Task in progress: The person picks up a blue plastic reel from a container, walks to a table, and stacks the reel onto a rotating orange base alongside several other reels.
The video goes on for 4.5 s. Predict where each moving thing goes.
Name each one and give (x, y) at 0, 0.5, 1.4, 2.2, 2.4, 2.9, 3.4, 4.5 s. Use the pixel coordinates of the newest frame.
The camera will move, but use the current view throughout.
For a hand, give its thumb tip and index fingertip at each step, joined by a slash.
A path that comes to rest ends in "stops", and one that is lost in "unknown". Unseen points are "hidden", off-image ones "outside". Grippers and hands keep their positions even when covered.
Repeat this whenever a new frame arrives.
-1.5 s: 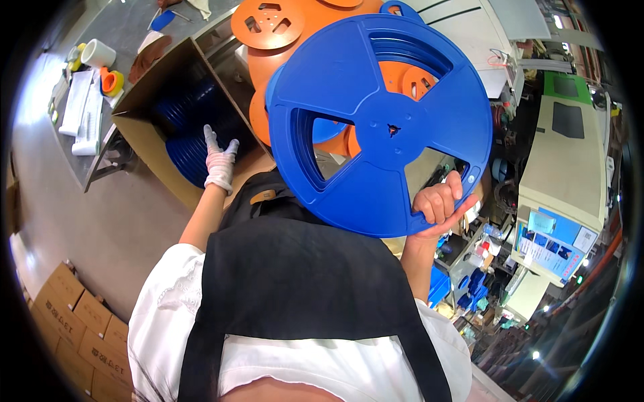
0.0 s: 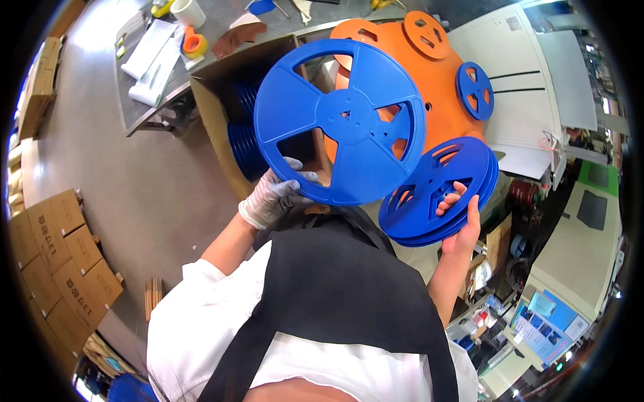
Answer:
blue plastic reel: (345, 116) (263, 127) (242, 118) hidden hidden hidden hidden hidden
blue plastic reel: (439, 189) (412, 181) (408, 170) (413, 149) (409, 149) (376, 138) (333, 125) (234, 118)
blue plastic reel: (442, 195) (415, 187) (410, 174) (412, 153) (409, 157) (453, 180) (413, 176) (400, 170)
left hand: (298, 183)/(298, 164) (254, 178)/(251, 161) (257, 138)/(233, 128) (315, 165)/(321, 149) (330, 178)/(347, 169) (315, 187)/(318, 170) (285, 179)/(284, 164) (244, 137)/(234, 128)
right hand: (479, 196)/(459, 185) (462, 192)/(443, 182) (479, 214)/(456, 194) (492, 212)/(479, 199) (497, 208)/(480, 186) (478, 185)/(460, 174) (478, 184)/(445, 178) (441, 192)/(419, 192)

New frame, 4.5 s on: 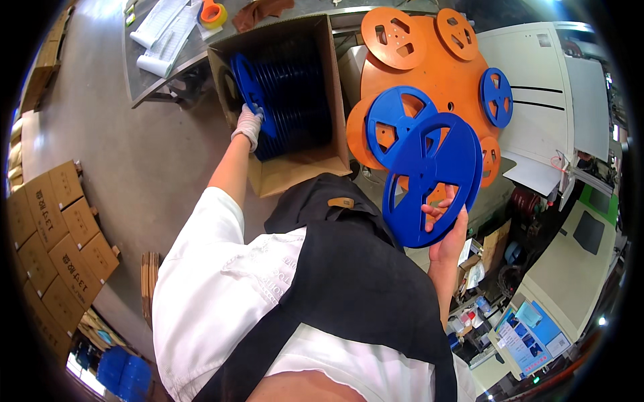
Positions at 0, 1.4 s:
blue plastic reel: (430, 175) (419, 143)
left hand: (261, 115)/(251, 105) (339, 187)/(355, 175)
right hand: (467, 203)/(446, 199) (497, 193)/(477, 182)

